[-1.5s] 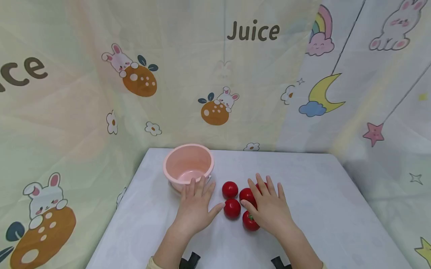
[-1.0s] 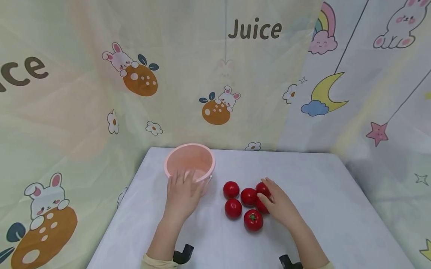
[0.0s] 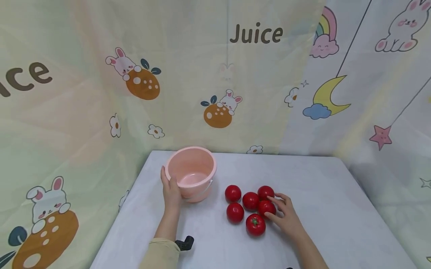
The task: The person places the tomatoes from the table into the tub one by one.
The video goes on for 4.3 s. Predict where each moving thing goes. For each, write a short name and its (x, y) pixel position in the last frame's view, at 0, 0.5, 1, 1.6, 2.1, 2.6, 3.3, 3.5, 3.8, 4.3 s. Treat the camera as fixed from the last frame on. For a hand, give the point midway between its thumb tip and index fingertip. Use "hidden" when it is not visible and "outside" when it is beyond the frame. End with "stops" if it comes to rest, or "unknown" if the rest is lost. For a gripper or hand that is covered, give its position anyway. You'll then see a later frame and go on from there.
red tomato: (267, 208) (267, 209) (265, 199) (259, 176) (244, 164) (222, 158) (198, 154) (194, 155) (189, 158) (186, 166)
right hand: (268, 205) (269, 208) (268, 197) (263, 174) (247, 162) (224, 155) (199, 152) (194, 153) (189, 157) (184, 167)

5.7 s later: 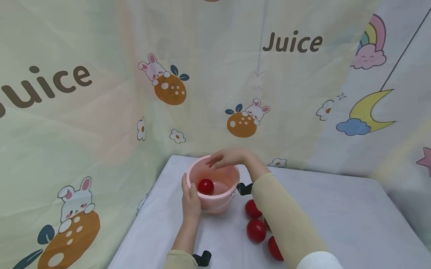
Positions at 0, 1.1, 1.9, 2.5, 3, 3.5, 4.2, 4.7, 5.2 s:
red tomato: (293, 214) (293, 214) (293, 214) (295, 215) (294, 214) (294, 213) (296, 199) (295, 182) (290, 171)
right hand: (211, 168) (264, 175) (291, 199) (291, 207) (291, 209) (292, 209) (294, 195) (294, 179) (289, 168)

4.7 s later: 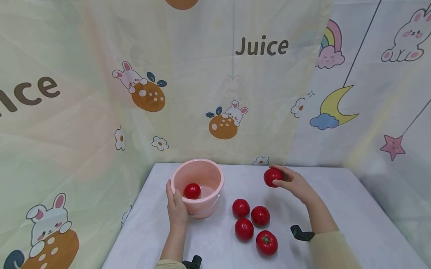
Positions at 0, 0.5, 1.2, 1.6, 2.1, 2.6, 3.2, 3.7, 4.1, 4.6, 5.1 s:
red tomato: (273, 177) (268, 166) (243, 157) (227, 157) (210, 160) (199, 164) (191, 170) (187, 177) (203, 194) stops
right hand: (274, 175) (268, 164) (241, 154) (226, 155) (209, 158) (198, 163) (192, 172) (187, 183) (186, 184) (186, 181) (196, 169)

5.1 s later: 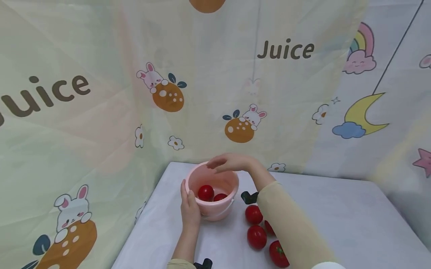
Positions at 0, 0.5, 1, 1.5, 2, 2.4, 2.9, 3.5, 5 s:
red tomato: (268, 227) (268, 227) (268, 227) (268, 227) (268, 227) (277, 226) (277, 226) (279, 220) (264, 178)
right hand: (211, 171) (234, 169) (258, 180) (274, 203) (278, 219) (277, 221) (277, 223) (280, 218) (267, 176)

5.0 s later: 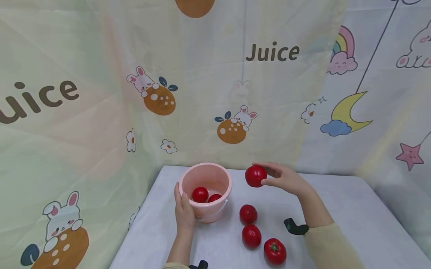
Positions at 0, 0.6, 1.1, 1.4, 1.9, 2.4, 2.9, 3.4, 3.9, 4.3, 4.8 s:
red tomato: (255, 176) (229, 172) (215, 170) (208, 171) (204, 175) (200, 179) (200, 183) (201, 192) (201, 202) stops
right hand: (259, 175) (231, 170) (216, 168) (209, 169) (203, 173) (200, 178) (198, 183) (198, 181) (206, 176) (222, 171) (247, 176)

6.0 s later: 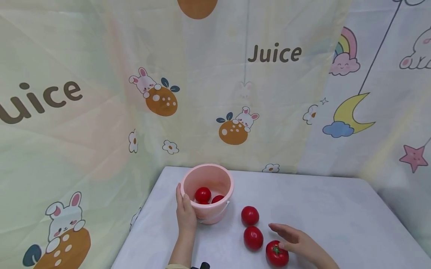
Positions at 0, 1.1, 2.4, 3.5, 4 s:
red tomato with green stem: (277, 253) (278, 254) (277, 235) (269, 196) (256, 184)
right hand: (276, 235) (278, 250) (277, 231) (272, 193) (258, 180)

